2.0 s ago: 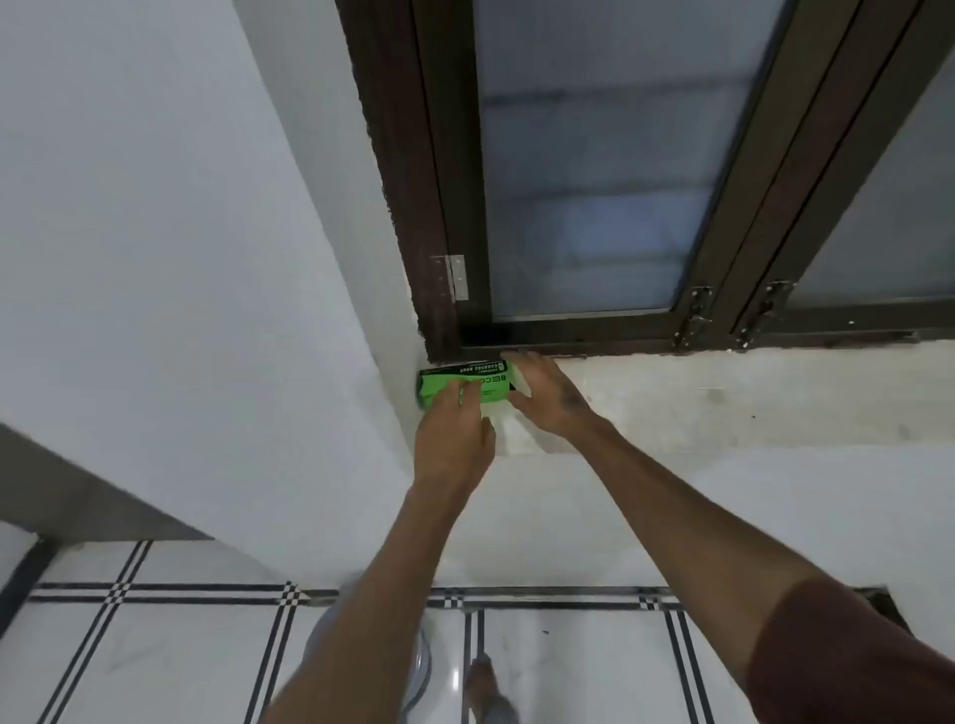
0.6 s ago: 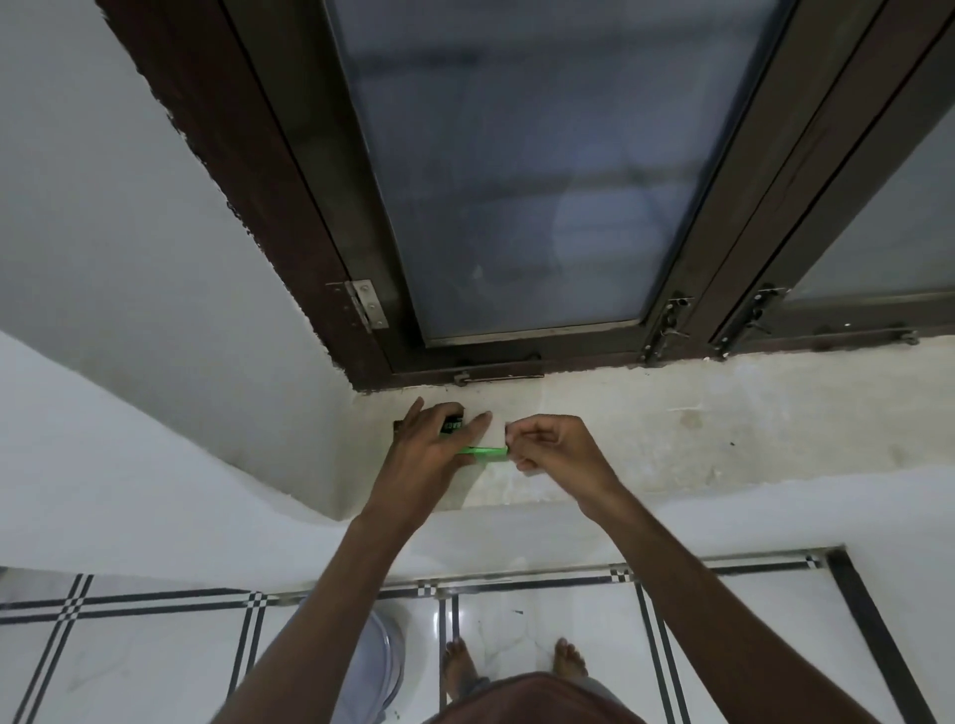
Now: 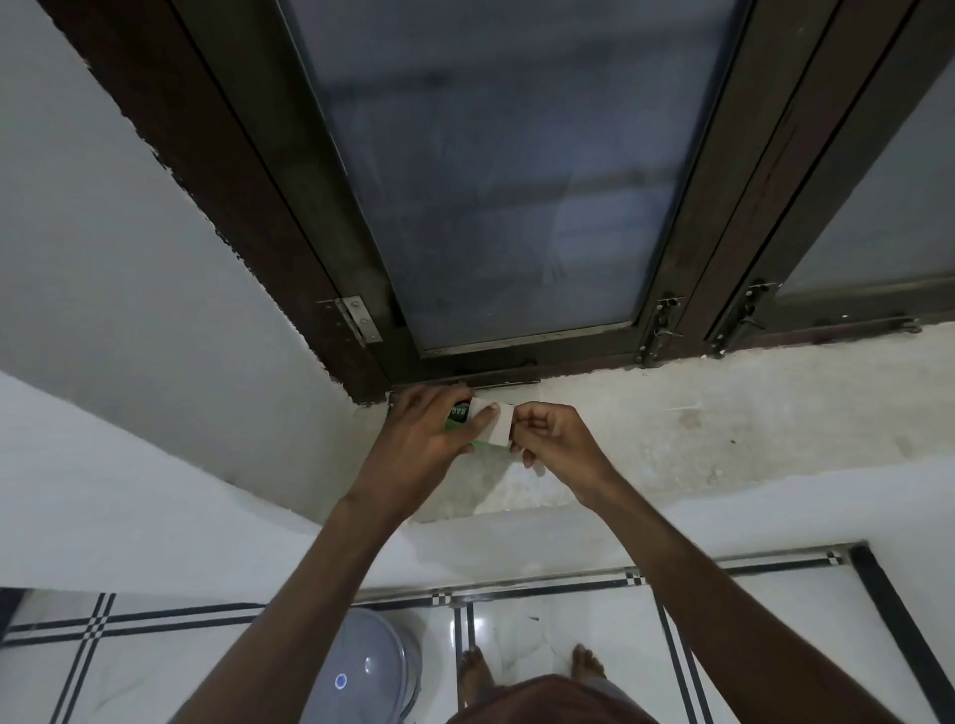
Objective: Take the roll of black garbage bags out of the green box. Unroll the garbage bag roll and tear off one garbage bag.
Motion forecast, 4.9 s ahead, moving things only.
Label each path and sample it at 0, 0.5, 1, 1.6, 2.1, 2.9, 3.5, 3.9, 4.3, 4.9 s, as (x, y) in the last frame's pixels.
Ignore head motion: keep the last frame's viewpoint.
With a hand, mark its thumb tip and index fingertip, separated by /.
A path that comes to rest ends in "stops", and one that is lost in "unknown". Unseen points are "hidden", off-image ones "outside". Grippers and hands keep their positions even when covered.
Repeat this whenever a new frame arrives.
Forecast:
green garbage bag box: (452, 418) (421, 424) (393, 461) stops
roll of black garbage bags: hidden (523, 421) (531, 422) (578, 426) (604, 418) (637, 421) (643, 427) (627, 418) (648, 420) (649, 416)
single black garbage bag: hidden hidden hidden hidden (512, 414) (506, 419) (535, 402) (538, 419) (525, 431) (508, 421)
left hand: (455, 460)/(482, 408) (419, 463)/(441, 418) (529, 432)/(519, 375) (503, 382)/(512, 390) (445, 365)/(453, 365) (392, 375)/(398, 370) (472, 384)/(433, 330) (581, 405)/(571, 368) (526, 385)/(525, 404) (493, 380)/(509, 389)
right hand: (515, 432)/(500, 428) (584, 424)/(574, 426) (578, 405)/(573, 409) (578, 409)/(565, 389) (606, 391)/(583, 392) (619, 380)/(616, 383) (626, 388)/(606, 395) (621, 371)/(597, 388) (612, 394)/(614, 371) (612, 385)/(614, 370)

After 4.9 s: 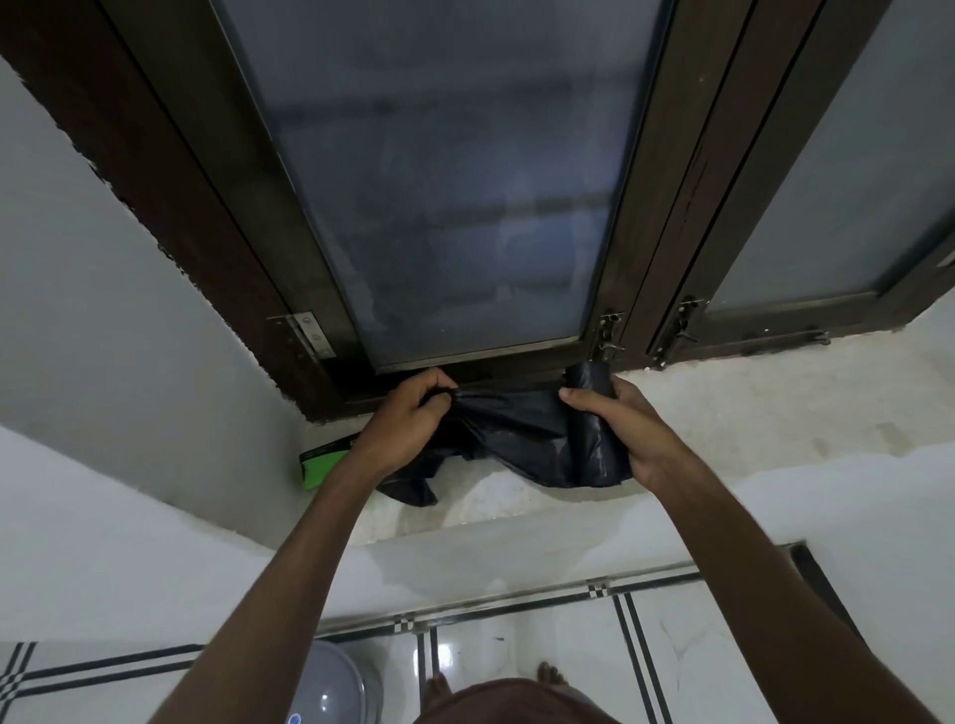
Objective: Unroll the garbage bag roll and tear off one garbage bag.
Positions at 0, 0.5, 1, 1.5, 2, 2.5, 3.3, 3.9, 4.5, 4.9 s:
roll of black garbage bags: (595, 424) (603, 418) (605, 418) (610, 419) (610, 423) (604, 420) (600, 413) (612, 406) (614, 400) (711, 387)
single black garbage bag: (463, 433) (462, 428) (452, 430) (443, 411) (453, 439) (450, 482) (453, 473) (462, 464) (470, 483) (415, 471)
left hand: (448, 393)/(463, 401) (462, 378)/(469, 392) (437, 383)/(450, 376) (398, 373)/(413, 372) (428, 391)/(427, 362) (533, 404)/(538, 411) (533, 406)/(529, 396) (543, 399)/(539, 397) (555, 411)/(530, 434) (473, 390)/(448, 420)
right hand: (560, 395)/(563, 381) (600, 377)/(575, 388) (590, 374)/(576, 379) (612, 374)/(579, 389) (587, 379)/(572, 389) (578, 377)/(557, 389) (553, 381)/(552, 377) (566, 370)/(572, 362) (573, 362)/(584, 357) (675, 352)/(696, 346)

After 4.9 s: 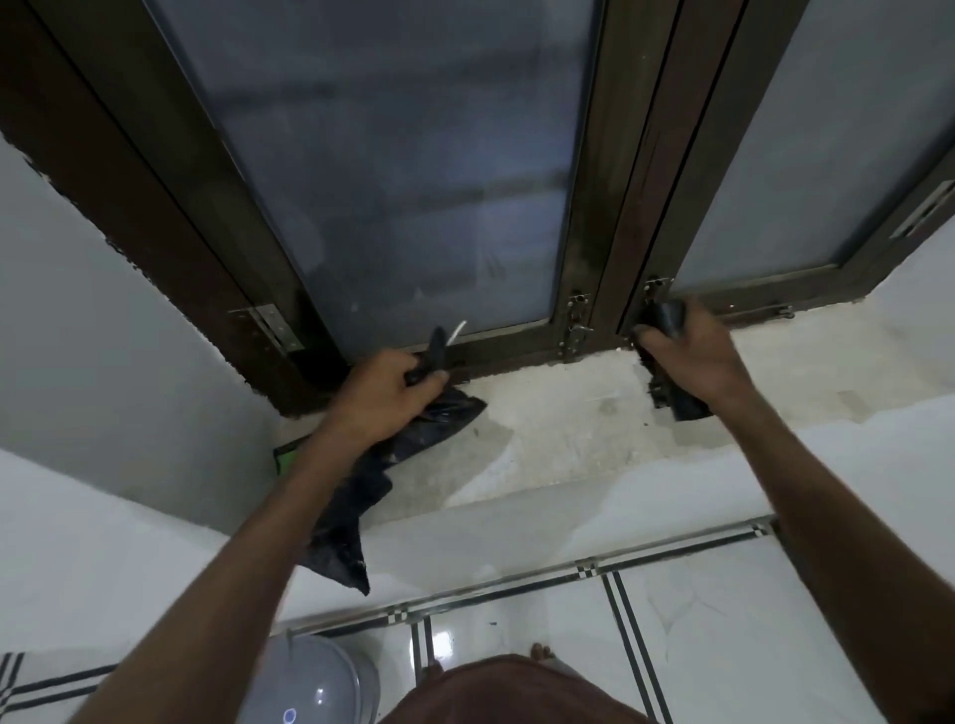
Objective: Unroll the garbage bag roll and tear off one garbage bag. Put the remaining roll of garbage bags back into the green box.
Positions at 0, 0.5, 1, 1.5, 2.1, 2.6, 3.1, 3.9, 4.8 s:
green garbage bag box: (293, 455) (293, 455) (293, 455) (293, 455) (293, 455) (328, 445) (349, 445) (343, 447) (385, 426)
roll of black garbage bags: (675, 363) (725, 383) (794, 426) (714, 421) (641, 403) (426, 396) (469, 396) (441, 427) hidden
single black garbage bag: (380, 457) (545, 354) (601, 426) (588, 444) (586, 436) stops
left hand: (441, 376)/(416, 407) (658, 277)/(613, 286) (622, 411)/(622, 350) (596, 448)/(609, 367) (499, 400)/(510, 397) (365, 436)/(358, 401) (384, 458)/(387, 402) (391, 468)/(373, 419) (419, 450)/(391, 395)
right hand: (639, 330)/(660, 323) (706, 334)/(709, 335) (779, 374)/(782, 377) (709, 379)/(702, 375) (630, 362)/(625, 351) (446, 386)/(459, 355) (491, 389)/(485, 379) (459, 441)/(441, 399) (388, 421)/(411, 386)

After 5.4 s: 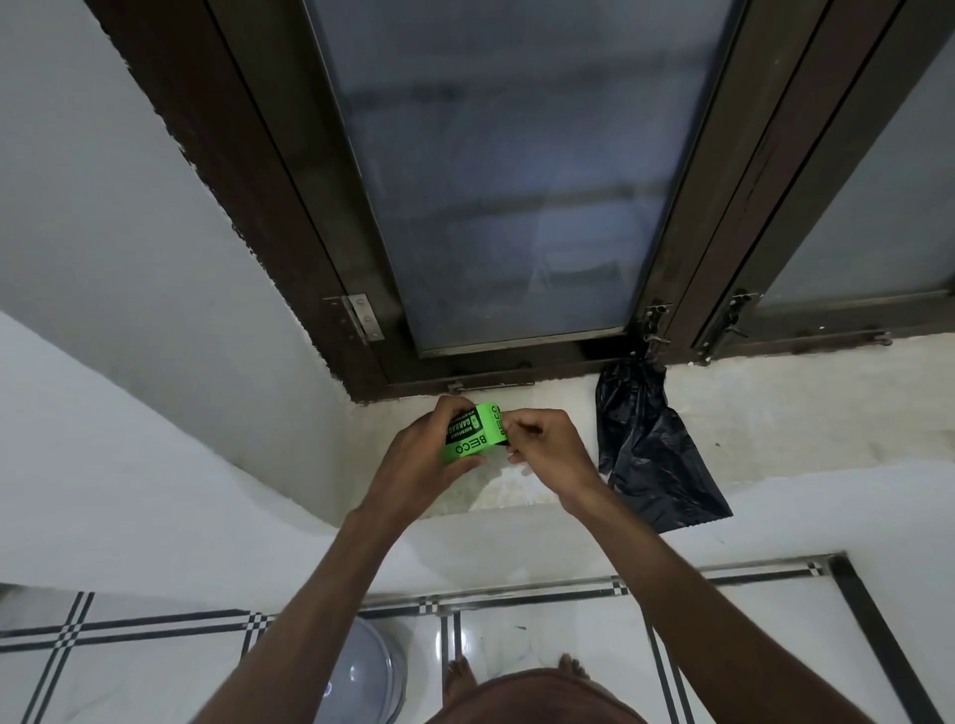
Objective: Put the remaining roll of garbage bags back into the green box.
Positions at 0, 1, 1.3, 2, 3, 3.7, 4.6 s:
left hand: (485, 461)/(470, 410) (487, 470)/(482, 418) (487, 469)/(483, 419) (486, 456)/(487, 408) (476, 457)/(470, 409) (468, 475)/(462, 429) (464, 463)/(455, 416)
right hand: (509, 423)/(495, 424) (511, 443)/(510, 435) (508, 442)/(507, 438) (548, 427)/(531, 419) (620, 433)/(617, 404) (503, 445)/(506, 437) (503, 435)/(496, 427)

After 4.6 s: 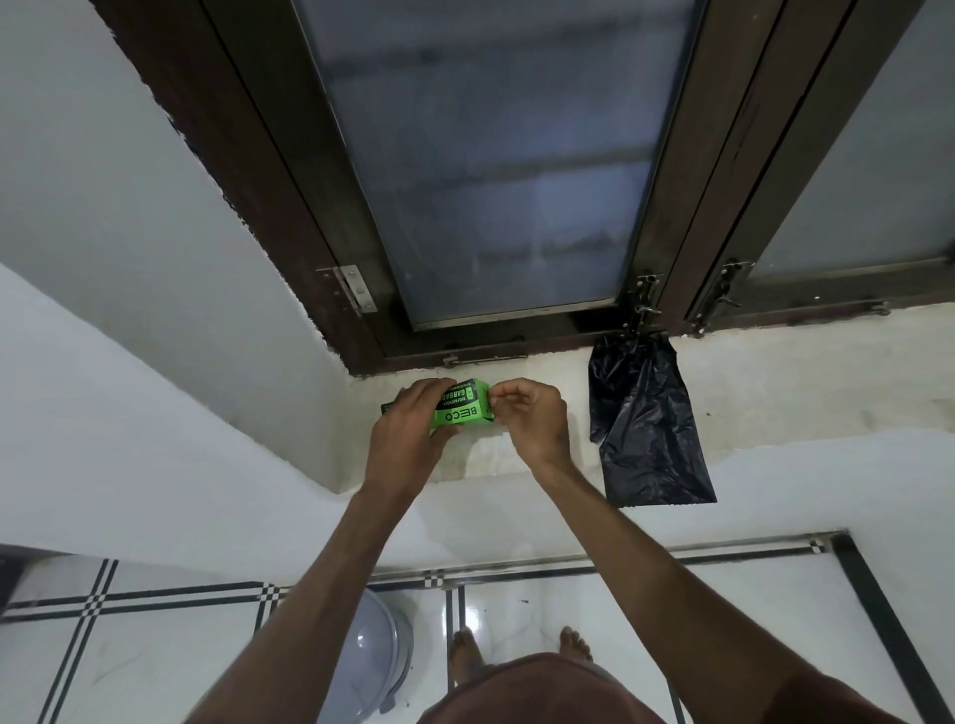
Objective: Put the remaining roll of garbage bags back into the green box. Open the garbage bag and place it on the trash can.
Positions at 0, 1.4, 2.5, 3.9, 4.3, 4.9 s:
green garbage bag box: (442, 406) (458, 386) (455, 394) stops
single black garbage bag: (648, 422) (648, 422) (554, 530) outside outside outside
left hand: (457, 431)/(448, 386) (479, 402)/(476, 357) (495, 462)/(532, 458) outside outside outside
right hand: (495, 405)/(488, 397) (521, 395)/(519, 352) (564, 542)/(539, 526) outside outside outside

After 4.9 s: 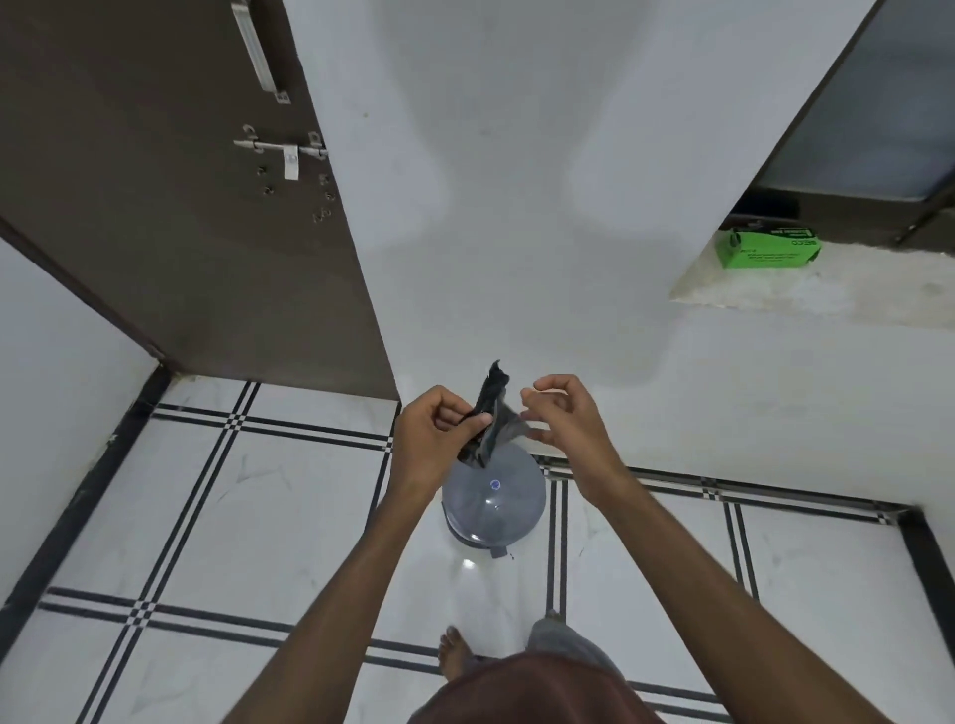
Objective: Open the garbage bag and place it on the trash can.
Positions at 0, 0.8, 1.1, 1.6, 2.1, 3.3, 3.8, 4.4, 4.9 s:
single black garbage bag: (494, 422) (414, 440) (425, 403) (498, 429) (489, 458) (455, 487) (469, 513) (453, 469) (508, 462)
left hand: (490, 417)/(470, 418) (404, 361)/(422, 364) (396, 336)/(413, 339) (415, 378)/(421, 405) (457, 445)/(455, 450) (448, 435)/(454, 419) (432, 452)/(446, 447) (411, 422)/(424, 431) (489, 485)/(486, 503)
right hand: (523, 393)/(529, 392) (410, 491)/(430, 411) (434, 453)/(436, 462) (490, 429)/(507, 443) (504, 426)/(519, 445) (475, 471)/(483, 430) (531, 447)/(527, 443) (485, 502)/(478, 500) (522, 439)/(514, 435)

